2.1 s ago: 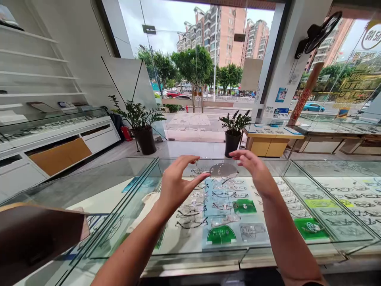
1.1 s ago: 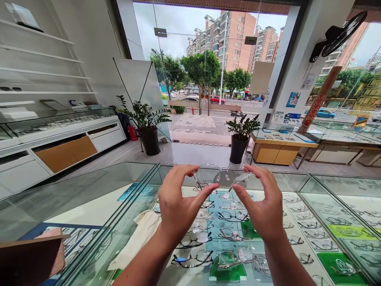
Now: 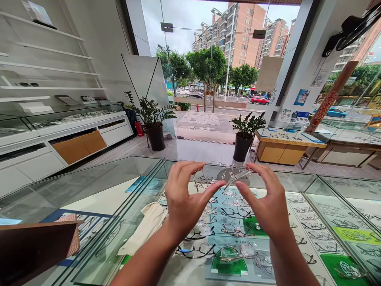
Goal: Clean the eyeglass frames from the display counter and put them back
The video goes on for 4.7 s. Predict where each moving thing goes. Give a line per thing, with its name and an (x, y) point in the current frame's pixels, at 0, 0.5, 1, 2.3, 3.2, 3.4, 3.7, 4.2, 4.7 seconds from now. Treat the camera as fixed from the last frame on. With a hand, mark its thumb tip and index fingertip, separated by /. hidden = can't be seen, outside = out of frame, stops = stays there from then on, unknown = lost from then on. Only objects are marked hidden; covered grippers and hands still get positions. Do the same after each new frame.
thin metal-rimmed eyeglasses: (226, 175) (225, 174) (231, 166) (228, 165) (229, 167) (229, 167) (229, 165) (229, 166) (230, 168)
left hand: (222, 181)/(205, 165) (223, 180)/(206, 165) (223, 173)/(212, 160) (224, 172)/(211, 159) (225, 173)/(212, 160) (225, 173)/(212, 160) (223, 172)/(212, 159) (224, 172)/(212, 160) (225, 175)/(213, 162)
right hand: (238, 182)/(245, 166) (239, 181)/(245, 166) (241, 175)/(250, 164) stops

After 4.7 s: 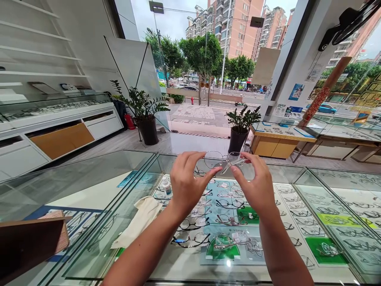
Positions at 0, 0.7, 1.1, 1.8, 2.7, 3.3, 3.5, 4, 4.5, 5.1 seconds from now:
thin metal-rimmed eyeglasses: (224, 161) (223, 156) (223, 154) (225, 160) (229, 169) (224, 161) (221, 158) (211, 173) stops
left hand: (220, 168)/(207, 155) (216, 164)/(202, 150) (214, 165)/(199, 151) (214, 165)/(212, 147) (219, 176)/(220, 154) (222, 168)/(223, 169) (220, 166)/(219, 165) (202, 178)/(203, 179) (199, 184)/(201, 183) (203, 183)/(206, 182)
right hand: (234, 167)/(239, 154) (241, 167)/(244, 153) (245, 159)/(243, 151) (236, 167)/(235, 157) (228, 172)/(227, 175) (226, 167)/(222, 166) (222, 169)/(217, 164) (238, 168)/(257, 185) stops

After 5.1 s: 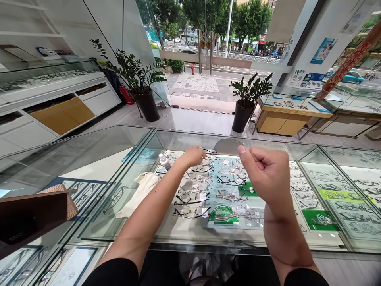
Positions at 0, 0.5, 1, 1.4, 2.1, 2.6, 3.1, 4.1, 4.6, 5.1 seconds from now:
round wire-rimmed eyeglasses: (201, 158) (213, 143) (227, 138) (226, 143) (207, 128) (209, 129) (220, 132) (230, 140) (243, 139) (250, 137)
small white spray bottle: (164, 161) (164, 161) (164, 161) (164, 161) (164, 161) (164, 161) (164, 161) (164, 161) (164, 161) (185, 131)
left hand: (203, 160)/(206, 159) (206, 145)/(212, 144) (222, 152)/(229, 140) (223, 146)/(222, 144) (207, 130)/(205, 133) (207, 132)/(205, 131) (215, 140)/(215, 140) (221, 149)/(223, 151) (172, 157)/(152, 149) (192, 133)/(192, 130)
right hand: (242, 150)/(267, 173) (237, 145)/(249, 164) (228, 145)/(228, 150) (230, 148)/(232, 154) (240, 141)/(240, 149) (228, 153)/(220, 147) (225, 155)/(224, 131) (218, 154)/(212, 146) (231, 153)/(221, 150) (238, 147)/(228, 148)

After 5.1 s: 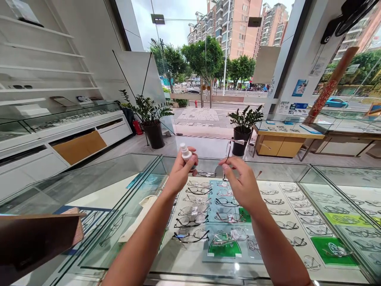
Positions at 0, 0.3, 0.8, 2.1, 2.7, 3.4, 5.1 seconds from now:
round wire-rimmed eyeglasses: (232, 157) (221, 164) (214, 169) (225, 162) (222, 168) (223, 174) (217, 178)
small white spray bottle: (187, 156) (190, 164) (200, 166) (200, 168) (165, 172) (163, 178) (163, 178)
beige cleaning cloth: (139, 216) (139, 216) (139, 216) (139, 216) (139, 216) (139, 216) (144, 202)
left hand: (192, 157)/(193, 155) (178, 149)/(195, 175) (205, 157)/(204, 180) (205, 163)/(204, 181) (171, 175)/(169, 171) (159, 188)/(156, 182) (141, 181)/(136, 188)
right hand: (224, 165)/(218, 166) (216, 169)/(213, 176) (211, 172)/(207, 182) (225, 163)/(218, 170) (221, 169)/(216, 177) (220, 173)/(215, 181) (216, 179)/(212, 189)

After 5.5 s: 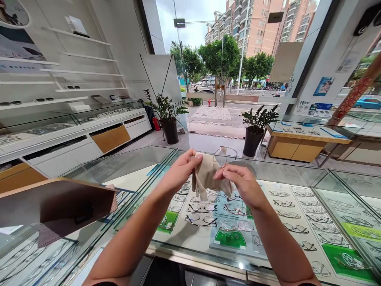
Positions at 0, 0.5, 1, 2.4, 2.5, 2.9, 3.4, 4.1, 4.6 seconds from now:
round wire-rimmed eyeglasses: (224, 166) (225, 161) (219, 160) (219, 162) (218, 162) (220, 159) stops
beige cleaning cloth: (207, 175) (220, 157) (212, 154) (211, 159) (210, 159) (213, 155) (211, 157) (216, 155) (215, 156)
left hand: (205, 155)/(198, 162) (216, 149)/(212, 154) (214, 148)/(218, 158) (220, 154)/(218, 159) (217, 150)/(215, 162) (218, 154)/(221, 152) (215, 150)/(219, 155) (221, 155)/(223, 151) (214, 147)/(221, 154)
right hand: (222, 171)/(216, 180) (222, 163)/(216, 169) (219, 162)/(213, 169) (215, 165)/(210, 170) (213, 166)/(208, 173) (221, 161)/(216, 165) (220, 163)/(219, 165) (223, 161)/(223, 163) (224, 160)/(224, 162)

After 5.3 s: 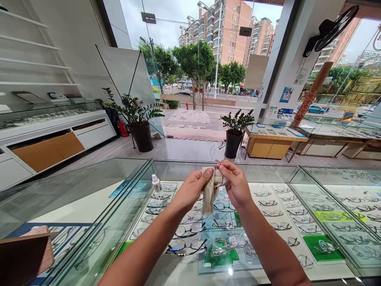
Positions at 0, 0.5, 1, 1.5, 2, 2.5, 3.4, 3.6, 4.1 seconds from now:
round wire-rimmed eyeglasses: (218, 162) (218, 163) (219, 163) (219, 163) (220, 164) (220, 163) (224, 164) (218, 167) (214, 175)
beige cleaning cloth: (210, 186) (213, 187) (213, 182) (212, 181) (212, 183) (210, 183) (174, 175) (174, 178) hidden
left hand: (216, 169)/(217, 181) (224, 183)/(222, 175) (221, 177)/(218, 175) (220, 175)/(220, 175) (218, 177)/(218, 179) (209, 165)/(209, 178) (172, 162)/(168, 163) (177, 155)/(174, 150) (214, 182)/(208, 161)
right hand: (220, 167)/(218, 167) (220, 168)/(219, 169) (221, 168)/(219, 169) (222, 165)/(219, 167) (222, 167)/(220, 169) (223, 167)/(222, 169) (228, 165)/(225, 167) (227, 166)/(223, 168) (221, 173)/(219, 180)

